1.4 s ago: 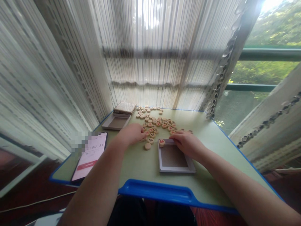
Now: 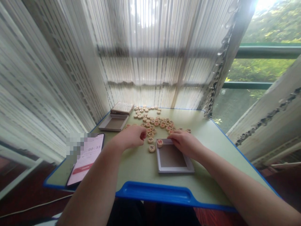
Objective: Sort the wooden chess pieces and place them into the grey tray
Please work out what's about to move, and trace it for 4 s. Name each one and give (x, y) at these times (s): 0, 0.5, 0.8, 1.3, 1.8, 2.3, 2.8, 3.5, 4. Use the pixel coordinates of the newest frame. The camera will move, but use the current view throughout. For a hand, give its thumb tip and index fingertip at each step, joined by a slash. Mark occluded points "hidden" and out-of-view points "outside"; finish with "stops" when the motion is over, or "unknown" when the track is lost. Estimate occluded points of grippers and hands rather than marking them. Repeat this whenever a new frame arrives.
left hand: (140, 141)/(144, 141) (159, 126)/(155, 120) (152, 123)/(152, 122) (152, 127)/(152, 127) (149, 126)/(155, 125) (148, 123)/(145, 120) (143, 122)/(141, 125) (143, 123)/(146, 122) (142, 121)/(142, 118)
right hand: (173, 139)/(168, 140) (170, 139)/(168, 139) (175, 128)/(174, 127) (171, 133)/(170, 133) (170, 134)/(169, 134) (171, 124)/(172, 118) (158, 119)/(158, 119) (162, 120)/(161, 119) (156, 118)/(155, 113)

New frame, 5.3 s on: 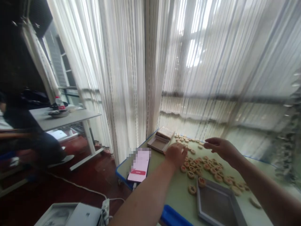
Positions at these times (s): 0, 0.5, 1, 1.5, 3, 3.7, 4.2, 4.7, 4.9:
left hand: (187, 146)/(186, 148) (189, 154)/(188, 154) (176, 148)/(179, 146) (185, 155)/(183, 155) (184, 152)/(187, 150) (184, 150)/(183, 151) (182, 152)/(182, 153) (183, 152)/(183, 152) (178, 150)/(182, 148)

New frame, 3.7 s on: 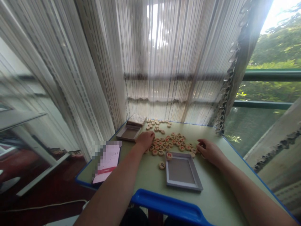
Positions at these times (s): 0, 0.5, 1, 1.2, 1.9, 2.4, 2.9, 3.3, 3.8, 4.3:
left hand: (154, 135)/(154, 135) (153, 137)/(153, 138) (153, 136)/(154, 137) (149, 136)/(152, 133) (150, 133)/(151, 133) (153, 138)/(149, 135) (159, 141)/(153, 136) (159, 139)/(154, 136) (160, 137)/(157, 136) (152, 131)/(150, 131)
right hand: (198, 145)/(197, 141) (198, 146)/(197, 142) (197, 145)/(197, 142) (197, 145)/(196, 142) (190, 149)/(190, 141) (190, 147)/(190, 141) (189, 145)/(189, 141) (189, 147)/(189, 141) (180, 154)/(178, 155) (168, 134)/(167, 133)

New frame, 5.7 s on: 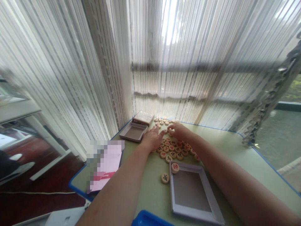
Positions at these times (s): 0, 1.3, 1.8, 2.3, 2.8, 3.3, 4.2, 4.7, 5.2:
left hand: (164, 131)/(159, 126) (160, 134)/(162, 132) (160, 135)/(162, 137) (159, 133)/(161, 135) (159, 133)/(161, 135) (157, 132)/(159, 132) (156, 132)/(156, 125) (157, 134)/(157, 131) (158, 134)/(156, 127)
right hand: (169, 130)/(167, 128) (180, 127)/(179, 124) (180, 129)/(179, 128) (178, 127)/(178, 129) (180, 128)/(178, 128) (178, 126)/(176, 125) unknown

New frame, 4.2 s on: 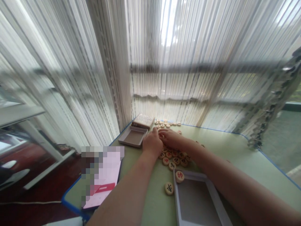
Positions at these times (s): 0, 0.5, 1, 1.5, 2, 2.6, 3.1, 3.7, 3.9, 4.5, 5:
bunch of round wooden chess pieces: (162, 124) (162, 124) (162, 124) (162, 124) (162, 124) (162, 124) (162, 124) (162, 124) (161, 124) (162, 127) (171, 135)
left hand: (157, 137)/(156, 129) (158, 139)/(158, 135) (159, 139)/(157, 131) (159, 139)/(160, 135) (161, 138)/(162, 137) (160, 139)/(159, 138) stops

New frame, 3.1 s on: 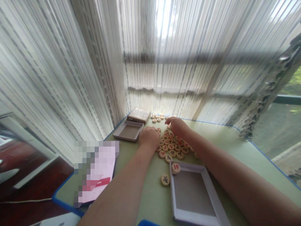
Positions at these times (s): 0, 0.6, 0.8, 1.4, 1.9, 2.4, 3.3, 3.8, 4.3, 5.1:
bunch of round wooden chess pieces: (157, 117) (157, 117) (156, 117) (158, 120) (167, 128) hidden hidden hidden hidden hidden
right hand: (172, 126)/(165, 124) (160, 115)/(156, 113) (152, 119)/(151, 116) (155, 121)/(155, 117) (165, 127)/(162, 127) (165, 125)/(161, 125) (167, 124)/(164, 120) (163, 127)/(161, 124) (164, 129)/(160, 129) (174, 131)/(173, 130)

